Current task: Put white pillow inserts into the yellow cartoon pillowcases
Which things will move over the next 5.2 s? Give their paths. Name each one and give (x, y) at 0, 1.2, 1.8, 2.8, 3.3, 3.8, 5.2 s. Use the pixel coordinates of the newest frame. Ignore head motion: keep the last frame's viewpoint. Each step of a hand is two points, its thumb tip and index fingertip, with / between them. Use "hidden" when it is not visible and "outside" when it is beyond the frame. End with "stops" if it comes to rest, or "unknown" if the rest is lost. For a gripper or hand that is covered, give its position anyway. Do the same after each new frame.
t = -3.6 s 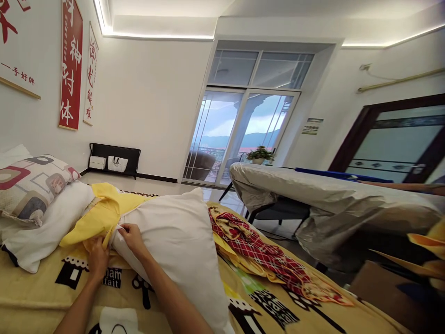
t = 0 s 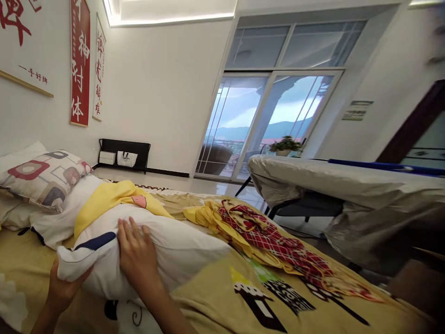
white pillow insert: (143, 250) (133, 271) (122, 276) (124, 270) (122, 262) (120, 264) (118, 266)
yellow cartoon rabbit pillowcase: (118, 199) (118, 199) (118, 199) (115, 203) (120, 204) (120, 207) (124, 207)
left hand: (89, 261)/(81, 251) (96, 251)/(94, 256) (117, 241)/(118, 244) (97, 228)/(100, 222) (93, 219)/(95, 215) (98, 235)/(95, 226) (133, 223)/(133, 220)
right hand: (121, 239)/(116, 222) (154, 309)/(162, 246) (125, 243)/(130, 249) (105, 241)/(107, 241) (110, 230)/(110, 229) (109, 227)/(109, 223) (129, 234)/(128, 230)

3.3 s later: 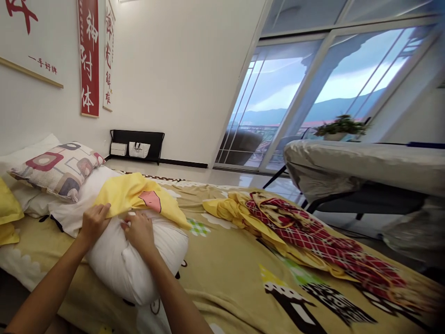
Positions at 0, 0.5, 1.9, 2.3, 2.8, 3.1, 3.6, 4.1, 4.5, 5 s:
white pillow insert: (138, 255) (135, 257) (133, 258) (136, 261) (124, 251) (115, 245) (121, 260) (131, 262) (131, 249) (153, 218)
yellow cartoon rabbit pillowcase: (136, 197) (136, 200) (140, 200) (140, 203) (138, 198) (142, 200) (145, 212) (138, 214) (136, 204) (185, 145)
left hand: (107, 211)/(109, 207) (112, 227)/(109, 219) (149, 216)/(149, 214) (148, 219)/(147, 211) (163, 210)/(167, 207) (181, 237)/(180, 240) (140, 240)/(140, 242) (110, 243)/(121, 237) (107, 228)/(108, 215) (83, 162)/(82, 167)
right hand: (124, 223)/(124, 222) (124, 220)/(123, 216) (145, 227)/(143, 223) (164, 271)/(161, 246) (137, 247)/(129, 230) (131, 230)/(127, 221) (153, 259)/(145, 242) (157, 257)/(170, 235) (165, 234)/(166, 229) (235, 167)/(226, 159)

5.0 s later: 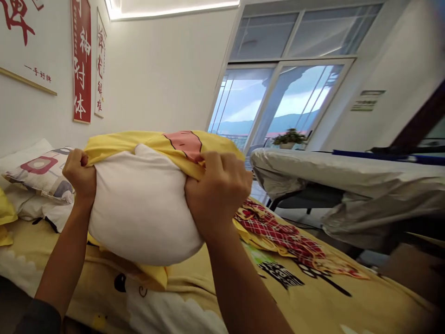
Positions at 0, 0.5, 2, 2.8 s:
white pillow insert: (143, 206) (158, 205) (131, 177) (142, 163)
yellow cartoon rabbit pillowcase: (163, 150) (162, 167) (130, 218) (146, 229)
left hand: (85, 163)/(85, 168) (116, 169)/(116, 172) (91, 161)/(87, 167) (105, 148)/(106, 156)
right hand: (198, 166)/(192, 160) (120, 229)/(121, 202) unknown

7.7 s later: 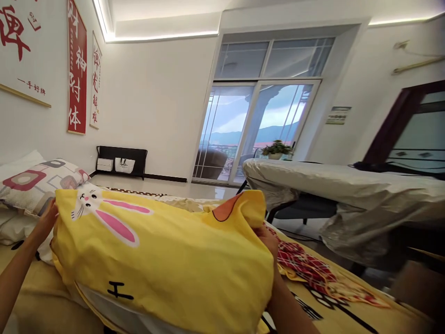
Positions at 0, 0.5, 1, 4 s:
white pillow insert: (125, 315) (122, 301) (121, 304) hidden
yellow cartoon rabbit pillowcase: (163, 260) (191, 242) (165, 242) hidden
right hand: (240, 222)/(240, 224) (324, 203)/(315, 220) (295, 197)/(298, 212) (235, 265)/(233, 270)

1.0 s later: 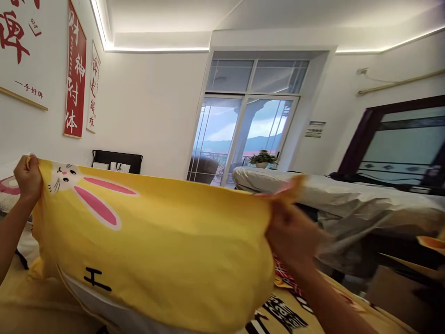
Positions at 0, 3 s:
right hand: (278, 205)/(281, 220) (224, 272)/(223, 276)

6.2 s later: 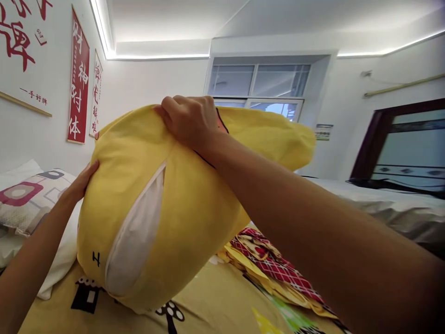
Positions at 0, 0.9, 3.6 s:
white pillow insert: (136, 234) (167, 207) (202, 269)
yellow cartoon rabbit pillowcase: (174, 199) (163, 174) (189, 213)
left hand: (99, 154)/(109, 159) (83, 93)/(75, 106) (78, 122)/(78, 121)

